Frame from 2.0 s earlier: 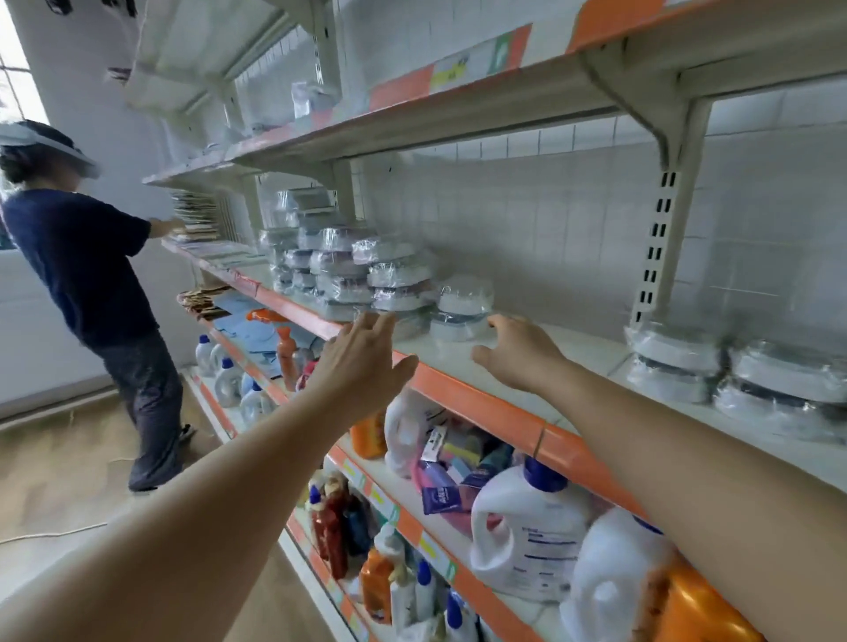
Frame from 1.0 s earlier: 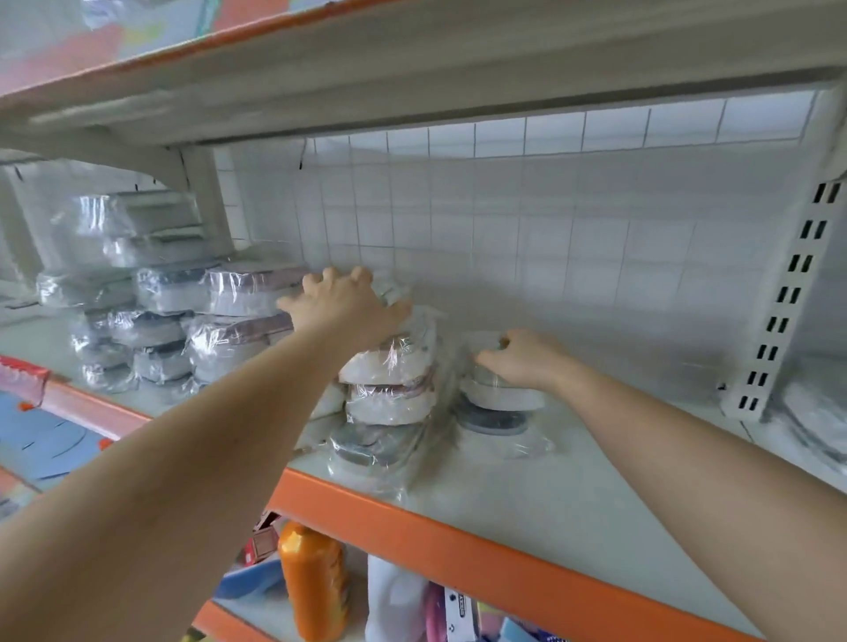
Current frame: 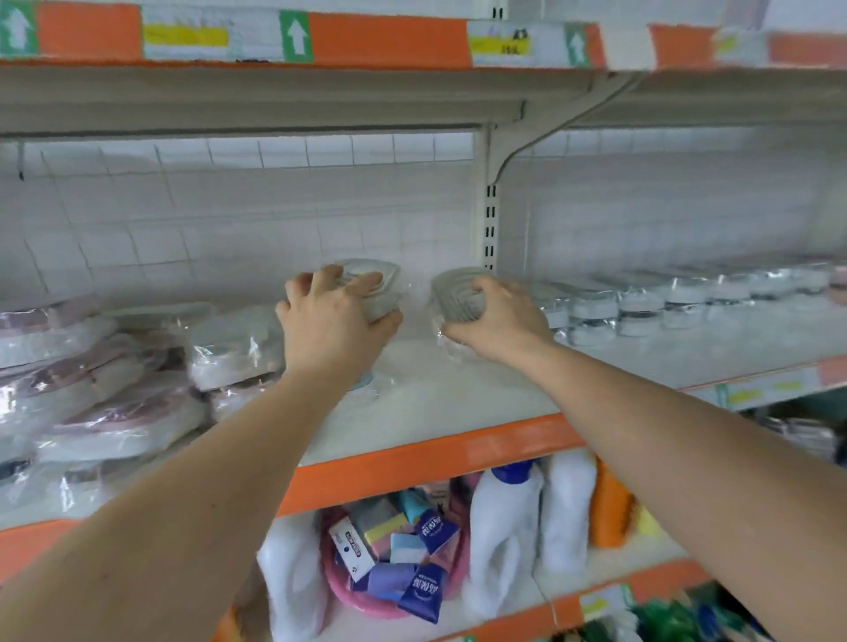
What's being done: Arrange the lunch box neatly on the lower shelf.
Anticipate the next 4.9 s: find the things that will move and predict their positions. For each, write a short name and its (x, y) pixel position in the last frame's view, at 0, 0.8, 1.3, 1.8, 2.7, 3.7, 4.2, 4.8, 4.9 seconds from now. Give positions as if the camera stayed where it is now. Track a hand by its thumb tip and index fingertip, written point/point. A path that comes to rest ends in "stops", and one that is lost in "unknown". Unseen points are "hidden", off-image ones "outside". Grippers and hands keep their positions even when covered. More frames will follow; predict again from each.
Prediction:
wrapped green-lidded lunch box: (363, 291) outside (836, 246) (669, 261) (557, 277) (550, 278) stops
wrapped green-lidded lunch box: (461, 304) outside outside (729, 262) (598, 272) stops
wrapped pink-lidded lunch box: (46, 331) (46, 331) (46, 331) (46, 331) (46, 331) (46, 331) (46, 331) (46, 331) (72, 322)
left hand: (398, 308)/(375, 269) outside outside/(821, 230) (685, 268)/(655, 245) (571, 279)/(549, 259) (559, 264)/(526, 234) (423, 323)/(375, 295) (151, 348)/(79, 302) (129, 329)/(57, 289)
right hand: (440, 324)/(467, 281) outside outside (714, 276)/(708, 248) (585, 263)/(590, 261) (573, 257)/(563, 240) (448, 313)/(430, 283) (223, 338)/(233, 307) (209, 333)/(224, 300)

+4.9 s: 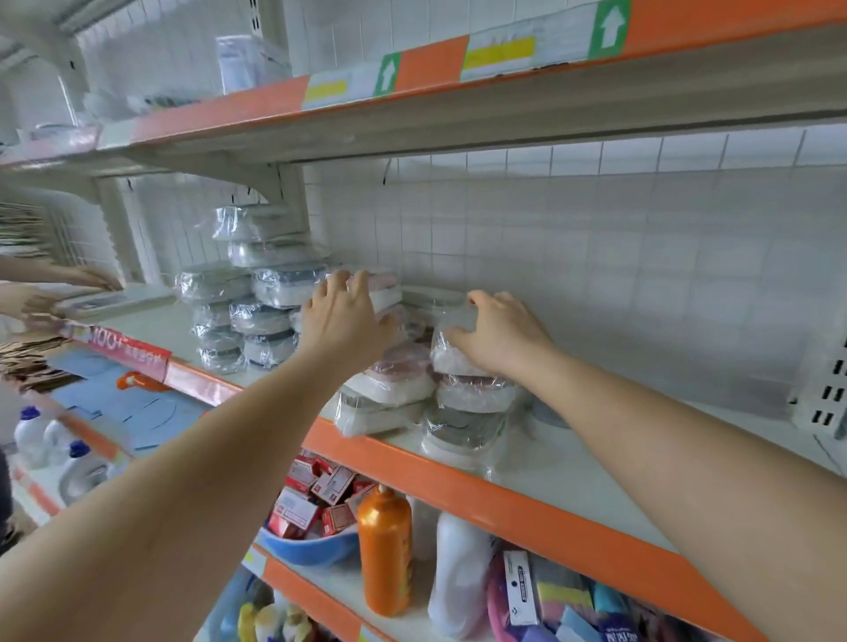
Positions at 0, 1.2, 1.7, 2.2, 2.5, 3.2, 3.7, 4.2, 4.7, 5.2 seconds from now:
wrapped pink-lidded lunch box: (371, 290) (432, 280) (803, 327) outside outside outside outside hidden hidden hidden
wrapped green-lidded lunch box: (463, 343) (504, 333) outside outside outside outside outside stops
left hand: (393, 306)/(364, 266) (414, 268)/(422, 247) (816, 326)/(820, 302) outside outside outside outside unknown
right hand: (445, 325)/(467, 298) (456, 319)/(474, 321) outside outside outside outside outside unknown

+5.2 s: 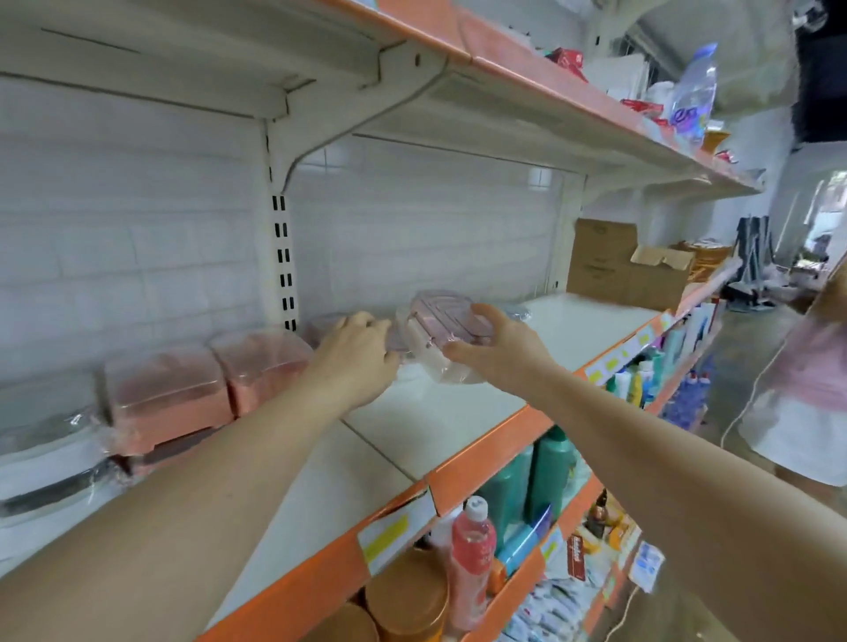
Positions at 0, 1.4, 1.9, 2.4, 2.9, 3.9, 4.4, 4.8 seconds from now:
wrapped pink-lidded lunch box: (447, 335) (411, 326) stops
left hand: (392, 344)/(386, 323) (273, 387)/(218, 326) unknown
right hand: (444, 341)/(468, 298) (302, 366)/(293, 324) unknown

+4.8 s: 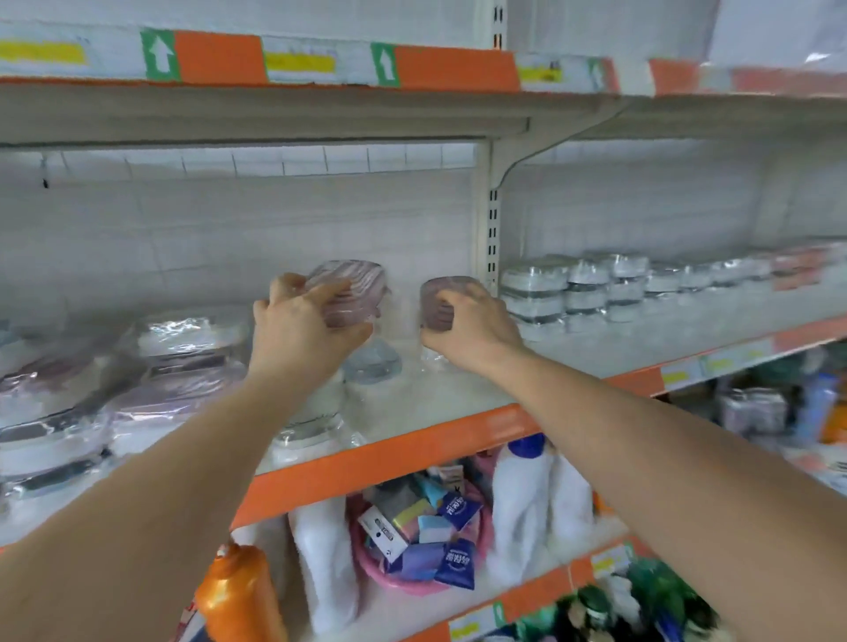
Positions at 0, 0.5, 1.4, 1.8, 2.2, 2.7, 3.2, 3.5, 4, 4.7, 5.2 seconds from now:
wrapped pink-lidded lunch box: (345, 293) (659, 267) outside outside outside outside (832, 221) (828, 224) (809, 237) (825, 234) (825, 234)
wrapped pink-lidded lunch box: (447, 310) (746, 290) outside outside outside outside outside outside outside outside hidden
left hand: (372, 321)/(350, 274) (703, 286)/(678, 249) outside outside outside outside outside outside outside/(837, 220) outside outside
right hand: (416, 329)/(432, 289) (731, 301)/(743, 267) outside outside outside outside outside/(845, 228) outside outside/(842, 232) outside outside

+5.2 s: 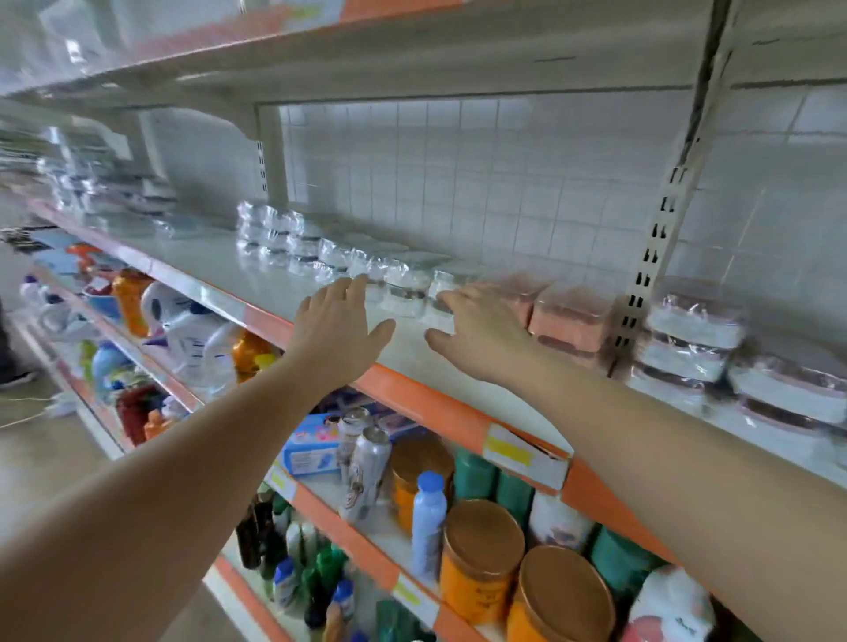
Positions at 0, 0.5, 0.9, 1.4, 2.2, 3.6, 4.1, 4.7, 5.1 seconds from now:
wrapped green-lidded lunch box: hidden (124, 224) (124, 224) (124, 224) (140, 213) (159, 209) (180, 219) (325, 213) (348, 229)
wrapped blue-lidded lunch box: hidden (173, 225) (173, 225) (173, 225) (186, 229) (231, 237) (286, 258) (428, 244) (444, 250)
left hand: (392, 311)/(361, 263) (42, 286)/(23, 247) (12, 254)/outside (40, 224)/(35, 204) (135, 227)/(138, 219) (148, 214)/(169, 199) (165, 224)/(193, 207) (320, 221)/(335, 207) (349, 227)/(353, 225)
right hand: (424, 330)/(438, 302) (96, 298)/(122, 294) (55, 255)/(81, 246) (72, 231)/(94, 225) (150, 220)/(173, 213) (145, 219)/(171, 202) (162, 232)/(197, 209) (315, 220)/(346, 198) (342, 219)/(369, 198)

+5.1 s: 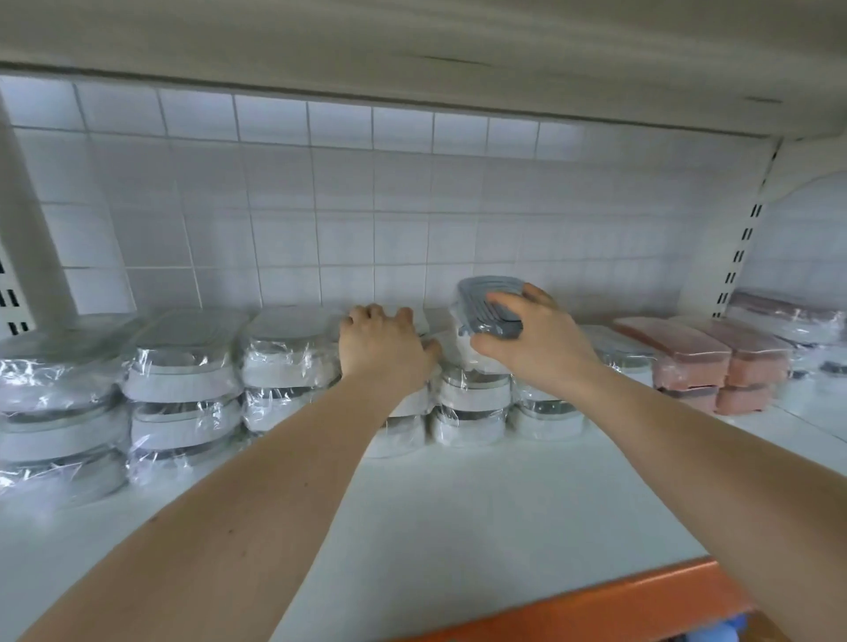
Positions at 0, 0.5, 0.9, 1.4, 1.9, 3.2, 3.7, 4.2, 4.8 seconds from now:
wrapped blue-lidded lunch box: (491, 318) (579, 323) outside outside outside (819, 346) (819, 346) hidden hidden
left hand: (427, 335)/(396, 326) (551, 315)/(513, 284) outside outside outside outside outside outside/(768, 616) unknown
right hand: (471, 331)/(483, 281) (617, 342)/(621, 292) outside outside outside outside outside outside/(701, 442) unknown

